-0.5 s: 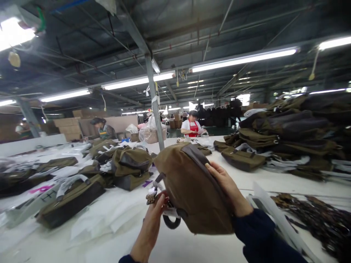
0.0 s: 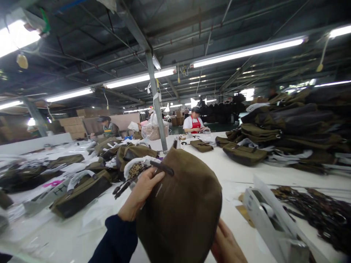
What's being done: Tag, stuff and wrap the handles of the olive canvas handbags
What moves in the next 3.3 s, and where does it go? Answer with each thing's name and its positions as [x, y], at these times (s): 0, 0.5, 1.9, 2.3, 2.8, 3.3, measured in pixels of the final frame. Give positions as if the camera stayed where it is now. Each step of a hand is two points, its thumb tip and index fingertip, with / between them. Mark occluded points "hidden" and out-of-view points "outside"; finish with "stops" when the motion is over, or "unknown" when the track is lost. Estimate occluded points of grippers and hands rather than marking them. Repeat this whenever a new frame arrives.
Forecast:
olive canvas handbag with wrapped handle and charm: [180, 208] outside outside outside outside outside
leopard-print bag charm: [136, 171] hidden [205, 226] [204, 227] [205, 245] [210, 240]
left hand: [166, 175]/[168, 170] [198, 246]/[202, 240] [216, 249]/[211, 258] [213, 252]/[212, 255] [205, 237]/[214, 253] [214, 245]/[217, 256]

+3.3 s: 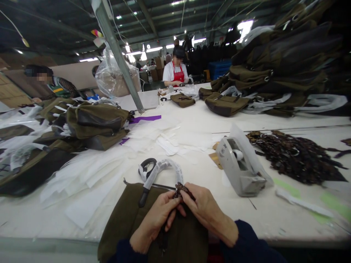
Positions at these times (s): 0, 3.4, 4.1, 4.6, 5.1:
olive canvas handbag with wrapped handle and charm: [154, 225] hidden hidden [163, 213] [156, 218]
leopard-print bag charm: [179, 191] hidden hidden [175, 209] [174, 210]
right hand: [183, 194]/[185, 199] [307, 207]/[297, 205] [300, 208]/[290, 205] [230, 215]/[227, 215] [225, 200]/[227, 202]

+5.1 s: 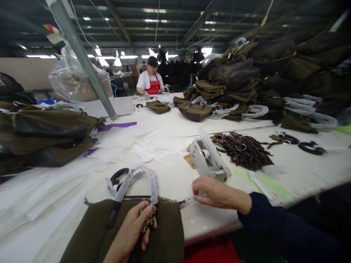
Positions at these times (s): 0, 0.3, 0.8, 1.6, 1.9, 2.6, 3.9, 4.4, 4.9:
olive canvas handbag with wrapped handle and charm: [126, 234] [123, 239] [122, 245] [125, 244] [124, 246] [124, 248] [127, 250] [125, 252] [127, 249]
leopard-print bag charm: [148, 218] [147, 220] [145, 221] [144, 219] [146, 218] [153, 218] [159, 215] [160, 216] [161, 220]
left hand: [154, 204]/[155, 214] [153, 204]/[155, 213] [153, 206]/[153, 214] [153, 209]/[152, 212] [153, 209]/[154, 211] [152, 206]/[154, 209] [153, 211]/[152, 212] [153, 218]/[153, 215] [148, 206]/[145, 207]
right hand: [196, 196]/[197, 198] [181, 187]/[179, 187] [175, 187]/[173, 186] [169, 210]/[167, 211] [163, 209]/[163, 210] [159, 203]/[154, 200] [157, 202]/[157, 207] [159, 202]/[159, 206] [160, 207]/[161, 210]

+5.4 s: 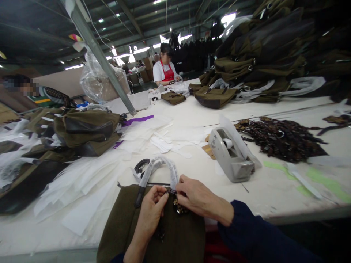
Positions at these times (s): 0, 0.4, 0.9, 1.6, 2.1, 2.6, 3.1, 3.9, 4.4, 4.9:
olive canvas handbag with wrapped handle and charm: [152, 226] [152, 227] [152, 226] [151, 227] [152, 227] [154, 227] [153, 227] [154, 231] [155, 231] [154, 234]
leopard-print bag charm: [180, 207] [178, 205] [178, 206] [177, 207] [177, 204] [178, 203] [176, 204] [177, 203] [175, 199] [173, 201]
left hand: [168, 193]/[166, 194] [169, 193]/[167, 194] [169, 192]/[166, 193] [169, 193]/[166, 194] [167, 197]/[170, 193] [166, 194]/[166, 199] [167, 194]/[167, 200] [174, 190]/[174, 191] [175, 188]/[175, 188] [167, 181]/[165, 183]
right hand: [178, 195]/[180, 198] [176, 194]/[178, 197] [176, 195]/[178, 197] [175, 194]/[177, 197] [175, 194]/[175, 192] [183, 191]/[180, 190] [178, 193]/[172, 195] [178, 196]/[179, 197] [177, 188]/[178, 189] [180, 191]/[178, 187]

